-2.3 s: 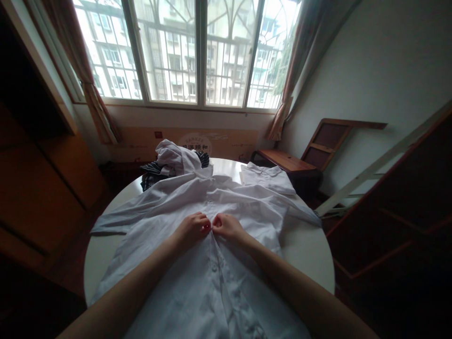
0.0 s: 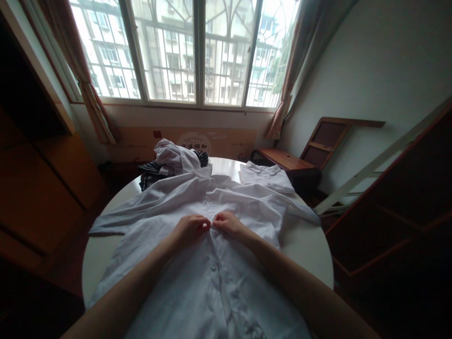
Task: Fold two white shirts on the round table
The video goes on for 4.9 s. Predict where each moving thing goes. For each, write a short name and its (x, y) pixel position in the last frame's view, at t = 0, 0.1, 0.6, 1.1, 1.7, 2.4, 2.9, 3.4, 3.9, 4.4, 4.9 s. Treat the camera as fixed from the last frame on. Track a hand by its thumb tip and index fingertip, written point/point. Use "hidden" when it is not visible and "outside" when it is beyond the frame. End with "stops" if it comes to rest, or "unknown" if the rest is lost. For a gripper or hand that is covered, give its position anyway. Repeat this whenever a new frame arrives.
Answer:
left hand: (206, 228)/(209, 230) (206, 226)/(208, 228) (209, 223)/(208, 226) (209, 223)/(209, 225) (209, 223)/(207, 225) (190, 231)/(185, 230) (150, 243)/(159, 226) (144, 240)/(144, 245) (147, 191)/(148, 193) (198, 201)/(202, 196) (209, 210)/(214, 204)
right hand: (214, 225)/(215, 229) (214, 225)/(215, 229) (214, 224)/(216, 229) (211, 225)/(217, 230) (213, 219)/(214, 223) (225, 231)/(225, 233) (264, 242)/(258, 234) (273, 244)/(270, 247) (281, 192)/(279, 191) (232, 213)/(234, 207) (248, 253)/(240, 245)

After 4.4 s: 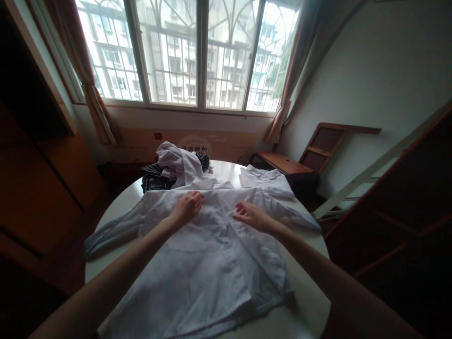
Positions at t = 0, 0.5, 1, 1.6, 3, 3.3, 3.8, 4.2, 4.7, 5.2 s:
left hand: (200, 204)/(204, 199) (211, 213)/(215, 207) (210, 214)/(215, 209) (210, 214)/(215, 212) (213, 211)/(213, 212) stops
right hand: (234, 217)/(235, 211) (249, 256)/(242, 248) (215, 229)/(221, 238) (217, 211)/(218, 211) (219, 208)/(216, 210) (218, 211)/(216, 211) stops

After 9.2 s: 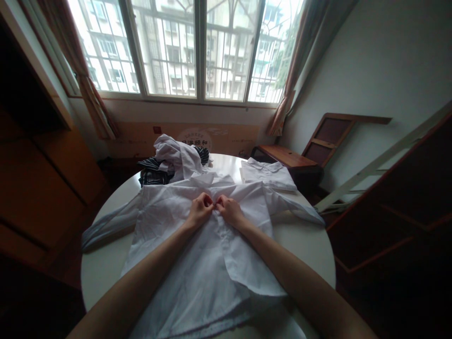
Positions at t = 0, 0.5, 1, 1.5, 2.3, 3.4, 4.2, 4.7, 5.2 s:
white long-sleeved button-up shirt: (207, 243) (207, 243) (207, 243) (208, 244) (208, 248) stops
left hand: (213, 204)/(212, 205) (212, 204)/(211, 204) (210, 206)/(212, 207) (211, 204)/(214, 205) (227, 243)/(228, 238) (225, 241)/(223, 241) (226, 242)/(224, 241) (226, 241)/(224, 240) (223, 238)/(224, 241)
right hand: (217, 204)/(216, 204) (217, 203)/(216, 202) (212, 218)/(211, 216) (228, 238)/(230, 236) (230, 236)/(238, 234) (230, 233)/(228, 239) (230, 239)/(227, 240) stops

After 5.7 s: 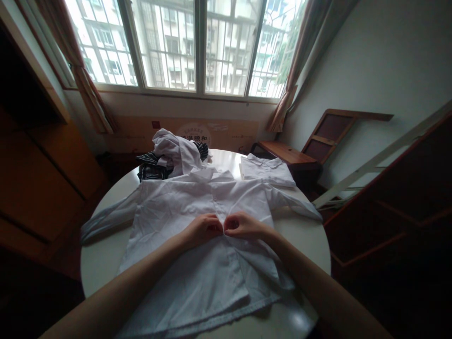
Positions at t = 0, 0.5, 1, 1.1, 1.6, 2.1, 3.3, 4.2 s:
left hand: (222, 233)/(221, 235) (221, 233)/(221, 235) (223, 234)/(223, 233) (223, 233)/(223, 234) (220, 233)/(221, 234) (221, 233)/(221, 236) (222, 233)/(221, 237) (219, 237)/(217, 243)

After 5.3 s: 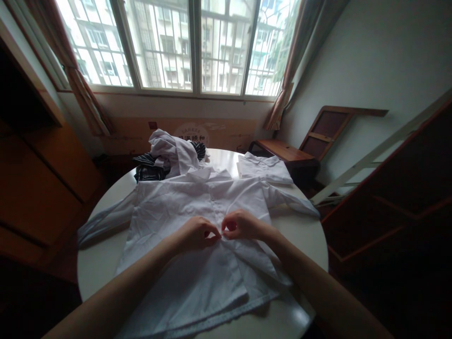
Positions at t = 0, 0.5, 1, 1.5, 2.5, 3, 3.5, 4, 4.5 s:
left hand: (217, 239)/(219, 241) (217, 237)/(219, 239) (218, 233)/(220, 236) (220, 240)/(222, 240) (239, 304)/(244, 294) (237, 292)/(238, 296) (236, 285)/(241, 283) (240, 307)/(238, 292) (237, 298)/(237, 298)

